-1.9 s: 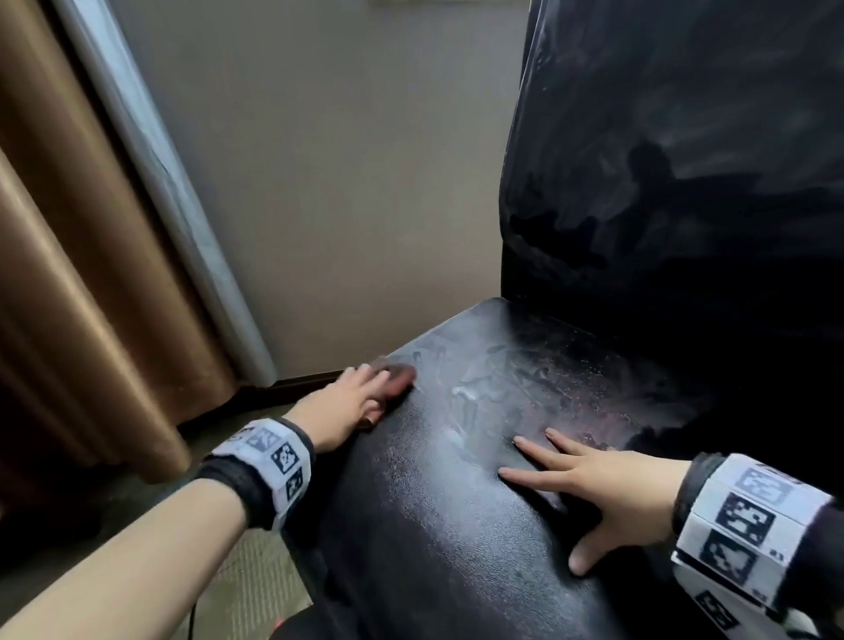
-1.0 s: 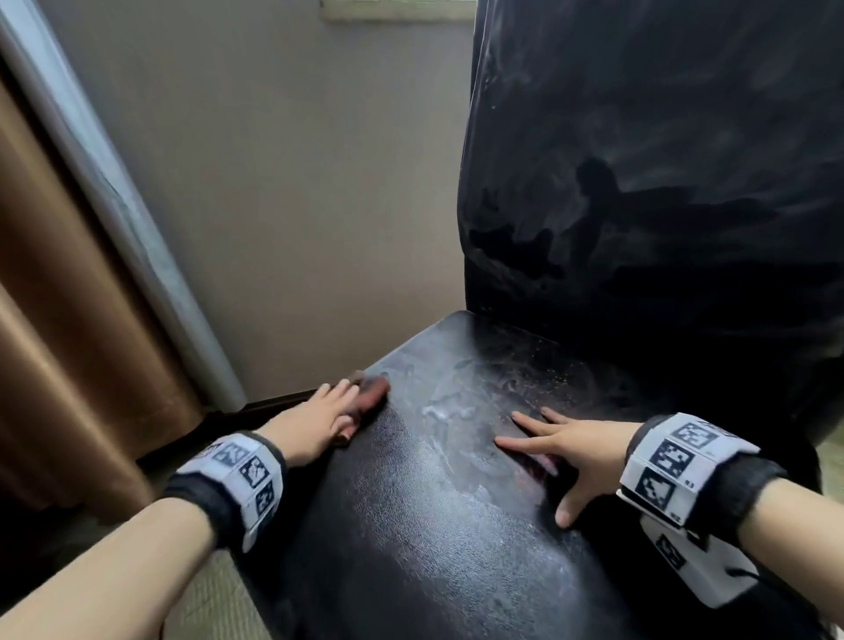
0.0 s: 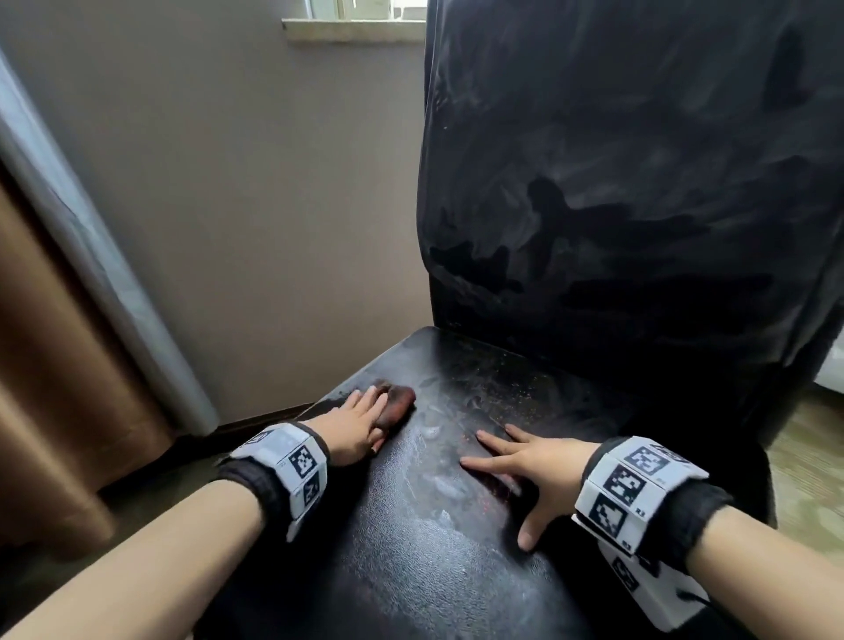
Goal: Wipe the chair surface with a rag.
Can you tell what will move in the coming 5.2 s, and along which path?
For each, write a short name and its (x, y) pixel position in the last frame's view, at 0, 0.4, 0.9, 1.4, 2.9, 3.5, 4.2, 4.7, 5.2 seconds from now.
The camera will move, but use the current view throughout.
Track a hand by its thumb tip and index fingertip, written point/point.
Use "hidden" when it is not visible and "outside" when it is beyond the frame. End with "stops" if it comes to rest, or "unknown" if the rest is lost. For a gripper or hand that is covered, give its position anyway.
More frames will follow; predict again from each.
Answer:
folded pink and grey rag: (393, 408) (410, 436) (510, 484) (519, 451) (576, 386) (491, 418) (488, 373) (450, 362) (442, 366)
left hand: (378, 429)/(382, 391) (399, 459)/(402, 411) (487, 510)/(494, 451) (383, 504)/(405, 407) (348, 469)/(395, 397) (355, 478)/(391, 389) (353, 478)/(380, 388) (353, 480)/(379, 392) (354, 469)/(377, 394)
right hand: (520, 546)/(456, 456) (569, 545)/(511, 450) (580, 537)/(526, 444) (580, 450)/(508, 440) (628, 422)/(580, 380) (524, 431)/(474, 408) (504, 385)/(474, 370) (461, 385)/(446, 374) (462, 369)/(428, 360)

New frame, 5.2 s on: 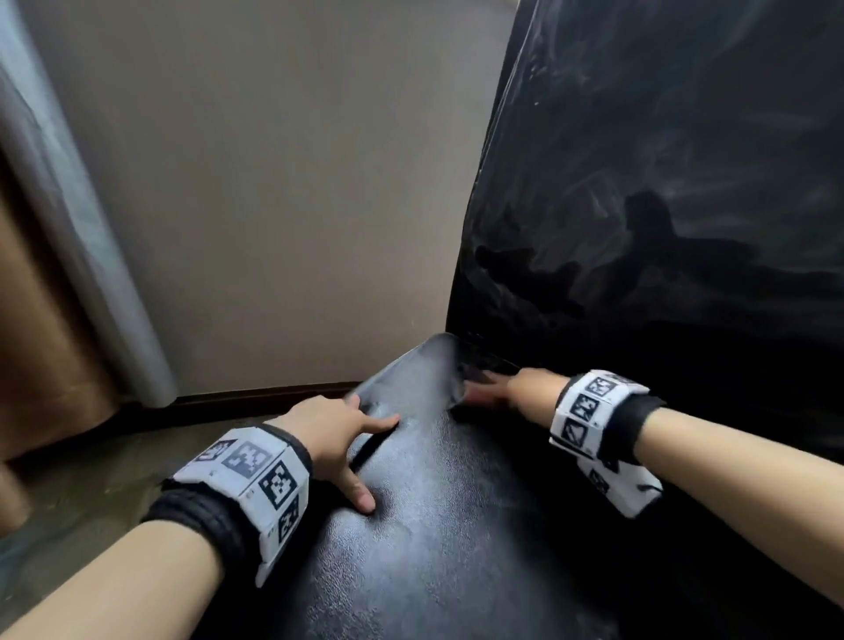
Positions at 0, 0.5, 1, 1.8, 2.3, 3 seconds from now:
folded pink and grey rag: (477, 388) (403, 421) (387, 374) (418, 427) outside outside
black leather chair: (620, 389) (620, 389) (620, 389) (620, 389) (620, 389) (587, 416)
left hand: (372, 511)/(402, 412) (374, 512)/(394, 429) (369, 513)/(398, 424) (367, 509)/(393, 422) (414, 606)/(434, 496) outside/(428, 547)
right hand: (503, 396)/(461, 378) (438, 434)/(388, 405) (408, 388)/(377, 365) (463, 430)/(405, 409) outside/(457, 607) outside

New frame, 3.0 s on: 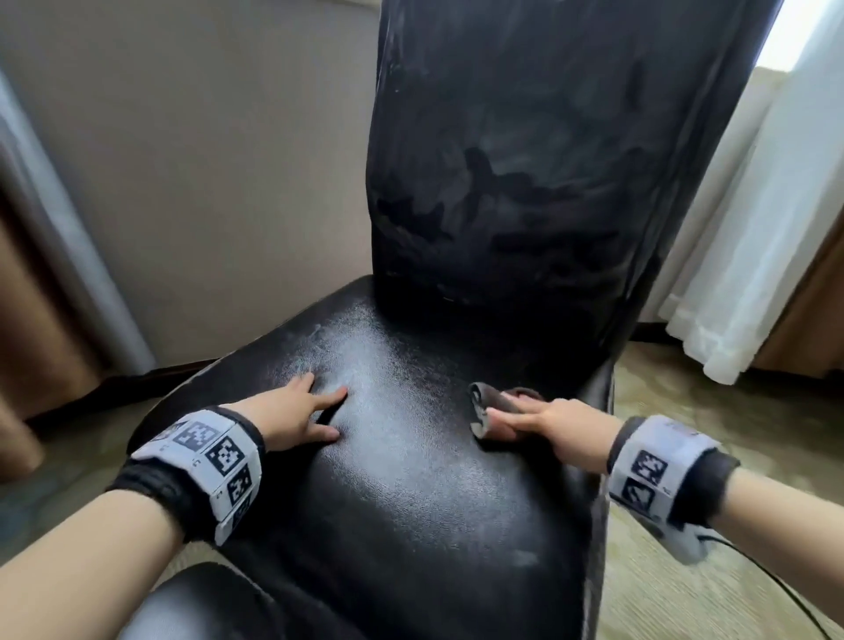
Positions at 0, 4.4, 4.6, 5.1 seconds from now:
folded pink and grey rag: (496, 412) (354, 106) outside hidden
black leather chair: (481, 323) outside outside outside
left hand: (340, 432)/(347, 381) outside unknown
right hand: (548, 429)/(478, 393) (395, 106)/(360, 143) outside unknown

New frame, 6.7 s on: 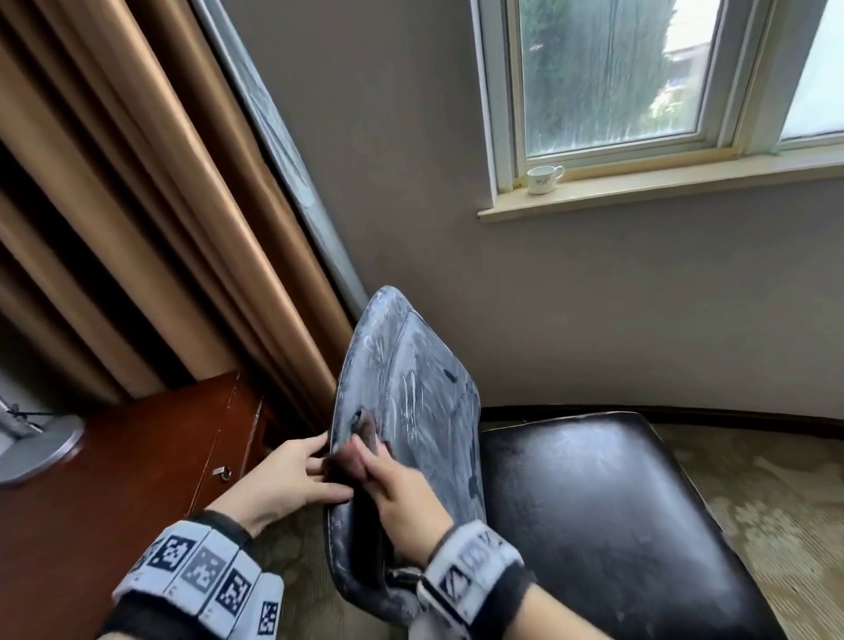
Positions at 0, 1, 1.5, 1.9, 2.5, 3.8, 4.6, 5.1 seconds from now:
folded pink and grey rag: (355, 447) (371, 349) (387, 331) (370, 304) (372, 310) (388, 358) (410, 434) (378, 492)
black leather chair: (468, 501) (449, 466) stops
left hand: (341, 505)/(346, 447) (356, 409)/(357, 328) (372, 398)/(364, 323) (378, 388)/(356, 315) (369, 388)/(355, 315) (373, 356)/(364, 312) (379, 498)/(366, 408) (359, 484)/(347, 428)
right hand: (364, 475)/(350, 429) (391, 378)/(366, 338) (388, 353)/(383, 324) (374, 322)/(367, 298) (376, 325)/(371, 299) (399, 393)/(377, 356) (419, 475)/(392, 440) (413, 492)/(378, 484)

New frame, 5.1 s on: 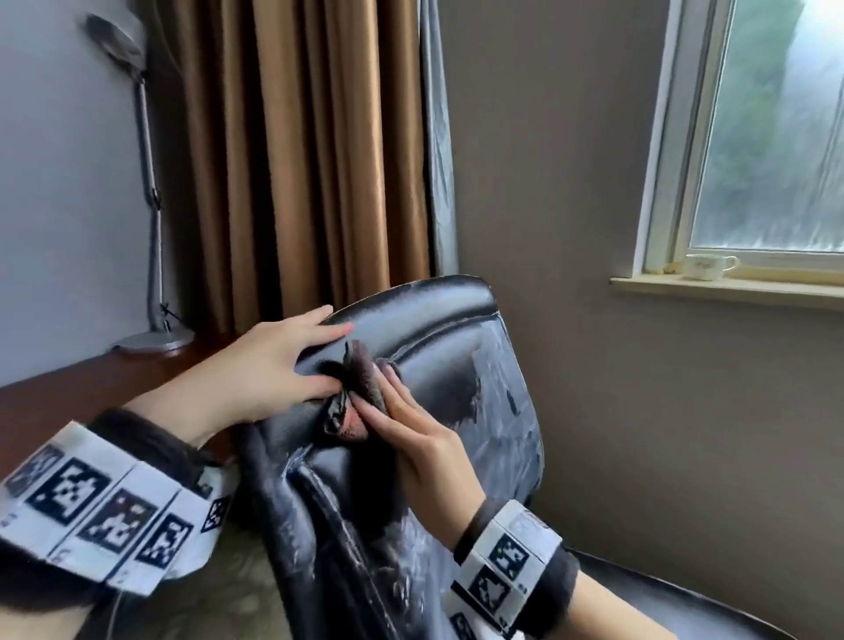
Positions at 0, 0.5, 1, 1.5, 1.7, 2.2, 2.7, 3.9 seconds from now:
folded pink and grey rag: (353, 396) (324, 441) (389, 519) (419, 552) (453, 454) (417, 517) (436, 631) (457, 434)
left hand: (339, 379)/(359, 312) (315, 359)/(338, 329) (322, 373)/(329, 337) (388, 504)/(360, 441) (400, 523)/(368, 460) (393, 517)/(372, 455) (394, 504)/(377, 450) (412, 446)/(443, 396)
right hand: (393, 425)/(358, 387) (374, 473)/(321, 439) (443, 533)/(386, 524) (469, 604)/(424, 533) (470, 518)/(445, 444) (464, 580)/(413, 515) outside/(427, 624) (440, 511)/(454, 435)

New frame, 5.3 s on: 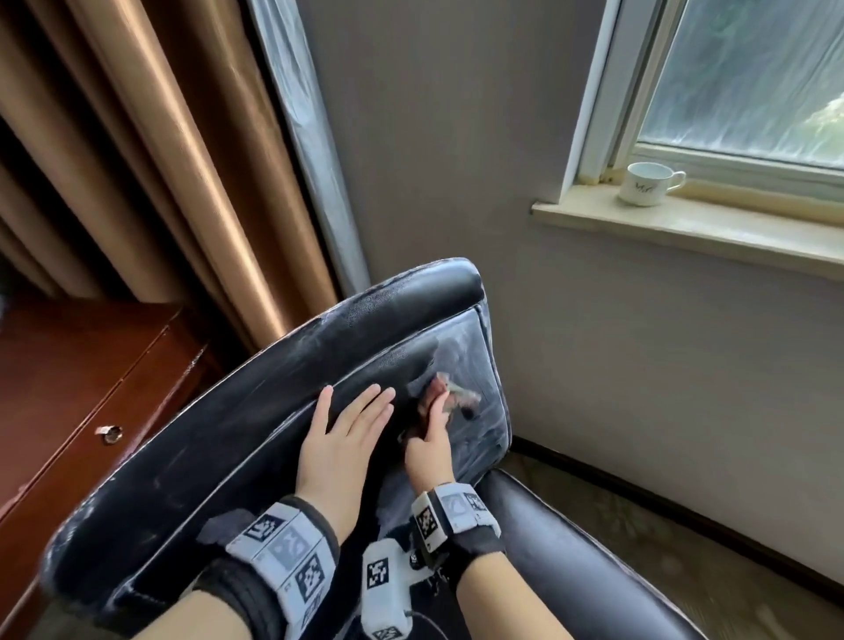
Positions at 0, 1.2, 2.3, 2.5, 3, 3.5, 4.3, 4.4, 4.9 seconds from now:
folded pink and grey rag: (443, 400) (440, 310) (483, 346) (434, 257) (304, 319) (311, 346) (409, 387) (420, 410) (442, 405)
left hand: (355, 456)/(389, 395) (402, 392)/(427, 336) (402, 391)/(436, 329) (406, 384)/(433, 327) (356, 428)/(371, 372) (349, 441)/(363, 382) (350, 475)/(371, 381) (384, 461)/(415, 395) (437, 445)/(461, 399)
right hand: (411, 445)/(438, 385) (445, 372)/(444, 307) (490, 384)/(470, 340) (459, 317)/(436, 259) (356, 336)/(305, 311) (347, 364)/(317, 340) (425, 455)/(410, 379) (410, 481)/(405, 414) (449, 445)/(456, 407)

